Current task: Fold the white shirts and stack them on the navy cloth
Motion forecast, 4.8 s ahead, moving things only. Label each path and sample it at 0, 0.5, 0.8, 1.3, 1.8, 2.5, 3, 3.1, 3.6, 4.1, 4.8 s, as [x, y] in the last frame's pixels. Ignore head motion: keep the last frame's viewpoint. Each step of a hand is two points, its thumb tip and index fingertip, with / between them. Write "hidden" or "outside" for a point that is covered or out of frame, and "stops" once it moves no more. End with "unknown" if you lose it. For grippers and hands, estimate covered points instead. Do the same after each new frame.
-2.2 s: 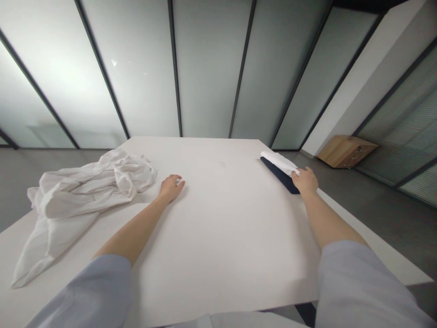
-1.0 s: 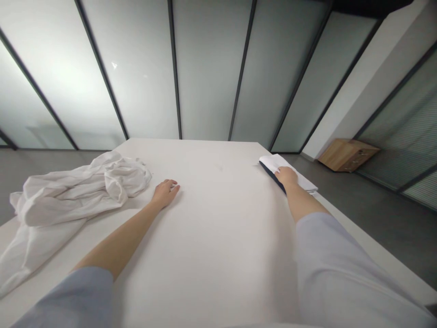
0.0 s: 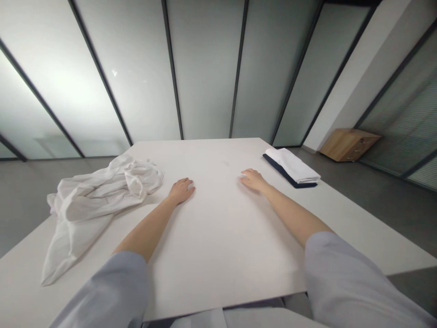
white long-sleeved shirt: [124, 181] [124, 181] [124, 181] [124, 181] [124, 181] [122, 184] [142, 166] [172, 176] [191, 174] [214, 188] [213, 177]
left hand: [193, 188]/[192, 182] [194, 188]/[193, 182] [194, 188]/[192, 182] [193, 188]/[193, 182] [186, 179]/[184, 175] [133, 175]/[131, 175] [155, 145]/[158, 149] [193, 160]/[192, 155] [210, 192]/[206, 185] [224, 197]/[217, 205] [195, 183]/[195, 178]
right hand: [241, 179]/[240, 174] [227, 186]/[227, 180] [227, 186]/[228, 180] [227, 186]/[227, 180] [227, 186]/[228, 181] [228, 186]/[228, 182] [228, 185]/[228, 181] [229, 183]/[229, 179] [232, 174]/[231, 168] [234, 176]/[232, 179] [232, 180]/[238, 181]

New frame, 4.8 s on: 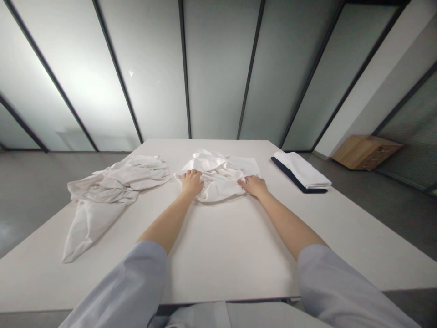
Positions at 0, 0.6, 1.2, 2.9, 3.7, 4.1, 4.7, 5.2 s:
white long-sleeved shirt: [220, 177] [222, 177] [227, 180] [218, 193] [217, 194] [225, 191] [224, 196] [221, 202]
left hand: [203, 181]/[202, 176] [216, 196]/[214, 184] [200, 181]/[203, 176] unknown
right hand: [238, 181]/[245, 182] [227, 183]/[224, 190] [239, 185]/[243, 182] [228, 181]/[224, 180] [235, 169]/[235, 174] [276, 157]/[273, 157] [246, 195]/[249, 191] [234, 184]/[235, 178]

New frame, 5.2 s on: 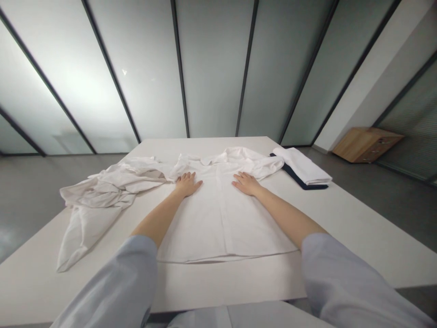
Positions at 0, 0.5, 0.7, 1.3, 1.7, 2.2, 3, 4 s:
white long-sleeved shirt: [220, 201] [221, 212] [221, 212] [221, 230] [220, 227] [220, 224] [219, 210] [216, 207]
left hand: [201, 182]/[195, 173] [203, 191]/[191, 179] [206, 182]/[200, 173] [201, 181]/[197, 172] [206, 167]/[204, 170] [212, 184]/[204, 178] [211, 183]/[200, 176] [201, 180]/[198, 178]
right hand: [233, 182]/[234, 176] [231, 184]/[236, 180] [227, 178]/[228, 173] [227, 178]/[231, 175] [225, 165]/[224, 168] [220, 177]/[221, 172] [221, 175]/[226, 171] [242, 175]/[241, 177]

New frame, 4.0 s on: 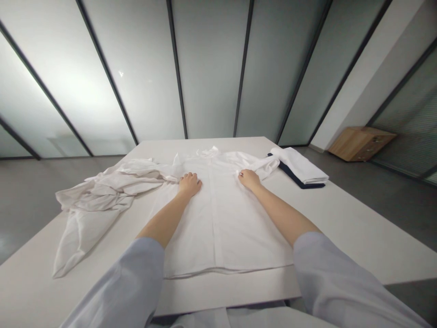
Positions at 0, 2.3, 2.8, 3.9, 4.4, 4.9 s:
left hand: [199, 181]/[196, 179] [181, 197]/[187, 190] [178, 204]/[188, 193] [209, 186]/[206, 181] [184, 173]/[183, 170] [178, 171]/[173, 163]
right hand: [240, 176]/[239, 177] [236, 174]/[234, 172] [211, 196]/[208, 189] [224, 184]/[228, 176] stops

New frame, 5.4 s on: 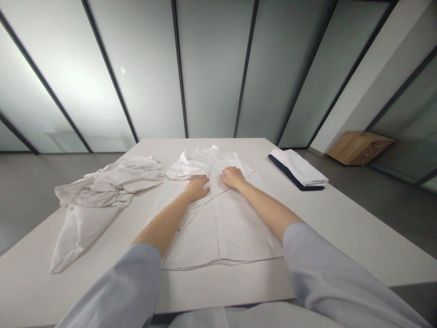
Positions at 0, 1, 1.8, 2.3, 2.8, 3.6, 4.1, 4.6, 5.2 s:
white long-sleeved shirt: [216, 204] [217, 204] [217, 204] [216, 204] [216, 204] [217, 207] [218, 224] stops
left hand: [208, 189]/[210, 182] [206, 186]/[210, 179] [199, 183]/[200, 171] [184, 181]/[188, 174] [173, 178]/[178, 175] [191, 181]/[194, 178] [184, 171]/[183, 169] unknown
right hand: [220, 176]/[221, 173] [244, 166]/[242, 165] [252, 167]/[241, 170] [253, 194]/[249, 192] [256, 198]/[249, 195] [237, 189]/[238, 182] [239, 184]/[240, 182] [239, 183]/[240, 181] [239, 187]/[236, 180]

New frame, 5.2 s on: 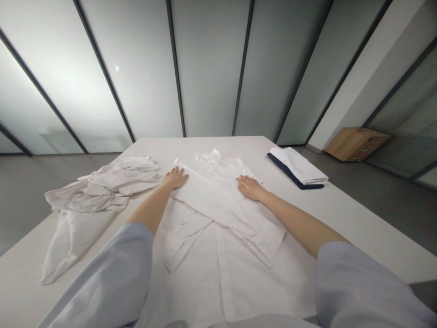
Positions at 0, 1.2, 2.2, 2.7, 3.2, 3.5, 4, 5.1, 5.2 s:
white long-sleeved shirt: [217, 225] [216, 240] [215, 240] [217, 239] [217, 240] [216, 241] [217, 240] [216, 224] [216, 221]
left hand: [187, 175]/[184, 169] [196, 179]/[190, 177] [198, 174]/[196, 166] [197, 169]/[195, 167] [195, 174]/[196, 173] [192, 179]/[196, 177] [209, 181]/[203, 173] [217, 184]/[209, 176] [214, 182]/[209, 175]
right hand: [238, 187]/[236, 180] [231, 185]/[235, 184] [224, 170]/[221, 167] [223, 166]/[220, 165] [226, 169]/[224, 170] [228, 175]/[225, 175] [217, 171]/[217, 165] [216, 183]/[219, 176] [215, 189]/[219, 180]

